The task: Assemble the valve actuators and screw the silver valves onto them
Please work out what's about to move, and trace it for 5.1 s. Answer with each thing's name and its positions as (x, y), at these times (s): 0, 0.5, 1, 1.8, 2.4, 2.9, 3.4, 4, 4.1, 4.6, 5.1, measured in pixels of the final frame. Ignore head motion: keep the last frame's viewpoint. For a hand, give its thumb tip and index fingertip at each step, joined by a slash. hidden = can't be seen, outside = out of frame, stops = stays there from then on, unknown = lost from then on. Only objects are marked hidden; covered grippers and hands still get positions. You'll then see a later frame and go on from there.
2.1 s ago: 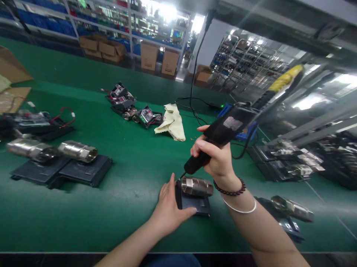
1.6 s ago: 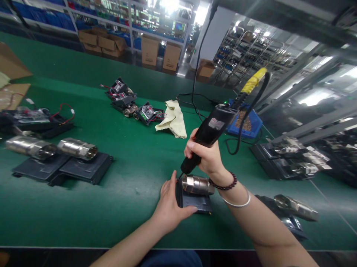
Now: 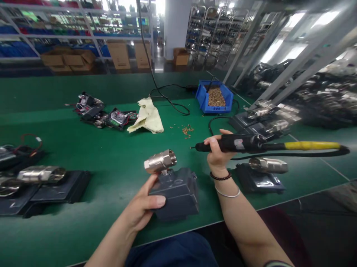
black electric screwdriver with yellow-taped cord: (231, 143) (237, 144) (318, 185) (295, 223) (268, 214) (224, 127) (210, 123) (190, 121) (204, 118) (215, 116) (334, 145)
dark actuator with silver valve: (170, 187) (175, 184) (170, 178) (170, 177) (170, 177) (167, 178) (166, 179) (166, 179) (166, 180) (170, 177) (171, 176)
left hand: (163, 202)/(169, 173) (174, 200)/(168, 171) (164, 190)/(158, 177) (184, 206)/(187, 206) (179, 203)/(183, 205) (165, 193)/(157, 170) (167, 189)/(159, 173) (165, 190)/(158, 170) (164, 190)/(158, 171) (166, 189)/(161, 172) (155, 187)/(154, 185)
right hand: (211, 138)/(220, 133) (215, 137)/(223, 132) (298, 176)/(307, 161) (339, 248)/(328, 202) outside/(287, 220) (192, 137)/(198, 124) (182, 136)/(187, 126) (173, 137)/(178, 131) (187, 126)/(186, 117) (201, 114)/(206, 109) (275, 140)/(287, 118)

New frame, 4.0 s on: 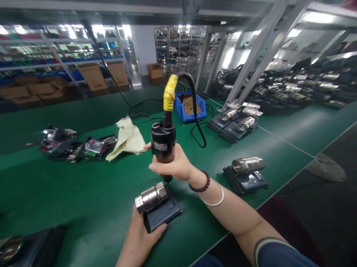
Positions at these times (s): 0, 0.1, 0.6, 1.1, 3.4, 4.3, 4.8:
black electric screwdriver with yellow-taped cord: (164, 145) (177, 140) (191, 129) (282, 167) (258, 161) outside hidden
dark actuator with silver valve: (158, 207) (159, 207) (163, 202) (161, 205) (160, 207) (193, 195) (217, 197)
left hand: (160, 220)/(148, 197) (158, 221)/(148, 198) (161, 217)/(152, 198) (144, 226)/(144, 223) (167, 213)/(159, 188) (176, 214)/(176, 196) (182, 220)/(182, 192)
right hand: (149, 167)/(154, 158) (162, 152)/(161, 141) (177, 130)/(181, 124) (236, 165)/(240, 141) (228, 184)/(219, 146) outside/(331, 250) unknown

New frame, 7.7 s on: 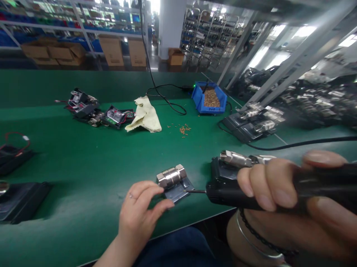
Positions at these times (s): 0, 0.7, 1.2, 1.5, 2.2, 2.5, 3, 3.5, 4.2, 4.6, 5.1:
black electric screwdriver with yellow-taped cord: (290, 191) (271, 167) (253, 161) (262, 131) (202, 121) (226, 125) (219, 157) (207, 158) (183, 125) (171, 127) (173, 122)
dark actuator with silver valve: (175, 184) (175, 187) (176, 188) (176, 188) (177, 185) (175, 187) (175, 187) (175, 187) (183, 186) stops
left hand: (169, 200)/(161, 191) (172, 201)/(164, 179) (172, 201)/(166, 178) (170, 202)/(166, 178) (171, 200)/(168, 177) (150, 177)/(153, 168) (151, 176)/(156, 178) (149, 179)/(156, 180) (176, 202)/(157, 173) stops
right hand: (322, 203)/(303, 161) (223, 176)/(224, 157) (202, 175)/(209, 164) (219, 147)/(219, 130) (188, 117)/(194, 114) (214, 120)/(222, 104) (242, 147)/(241, 120) (227, 153)/(230, 124) (161, 139)/(163, 125) (153, 140)/(156, 129) (155, 134)/(156, 125)

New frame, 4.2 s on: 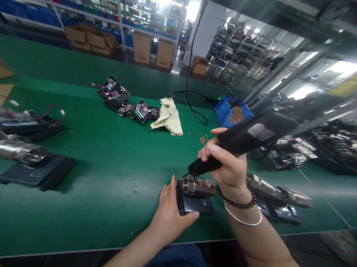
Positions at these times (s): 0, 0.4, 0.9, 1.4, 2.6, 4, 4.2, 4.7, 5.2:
black electric screwdriver with yellow-taped cord: (243, 139) (218, 137) (223, 133) (211, 133) (249, 140) outside outside (287, 185) outside
dark actuator with silver valve: (197, 197) (196, 197) (197, 196) (196, 195) (198, 190) (210, 193) (210, 193) (216, 193) (222, 192)
left hand: (190, 211)/(173, 176) (191, 210)/(173, 175) (191, 210)/(174, 175) (191, 209)/(175, 173) (185, 195)/(184, 187) (199, 206)/(196, 207) (189, 210)/(191, 193) unknown
right hand: (209, 147)/(215, 133) (195, 144)/(197, 134) (199, 140)/(199, 130) (191, 144)/(191, 133) (226, 136)/(235, 130) outside (355, 253)/(351, 211) (222, 203)/(228, 188) (347, 212)/(338, 175)

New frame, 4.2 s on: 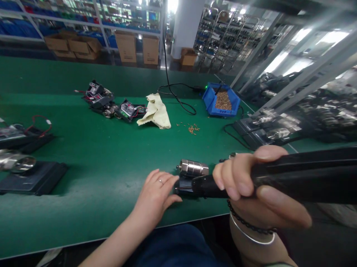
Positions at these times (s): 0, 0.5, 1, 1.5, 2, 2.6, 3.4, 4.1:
black electric screwdriver with yellow-taped cord: (279, 178) (237, 154) (294, 147) outside (323, 138) outside outside (230, 135)
dark actuator with silver valve: (192, 176) (196, 174) (201, 172) (206, 171) (206, 171) (206, 171) (206, 171) (181, 176)
right hand: (264, 191)/(263, 159) (187, 178)/(192, 164) (267, 163)/(259, 133) outside outside outside unknown

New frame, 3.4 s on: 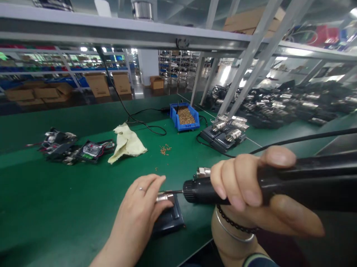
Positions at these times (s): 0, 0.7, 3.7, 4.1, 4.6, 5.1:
black electric screwdriver with yellow-taped cord: (273, 185) (188, 154) (143, 194) (143, 194) (150, 191) (190, 145)
dark actuator with silver valve: (167, 214) (159, 212) hidden hidden hidden hidden
left hand: (167, 196)/(165, 182) (164, 221)/(154, 207) unknown
right hand: (283, 198)/(288, 166) (177, 165)/(181, 158) (250, 138)/(257, 135) unknown

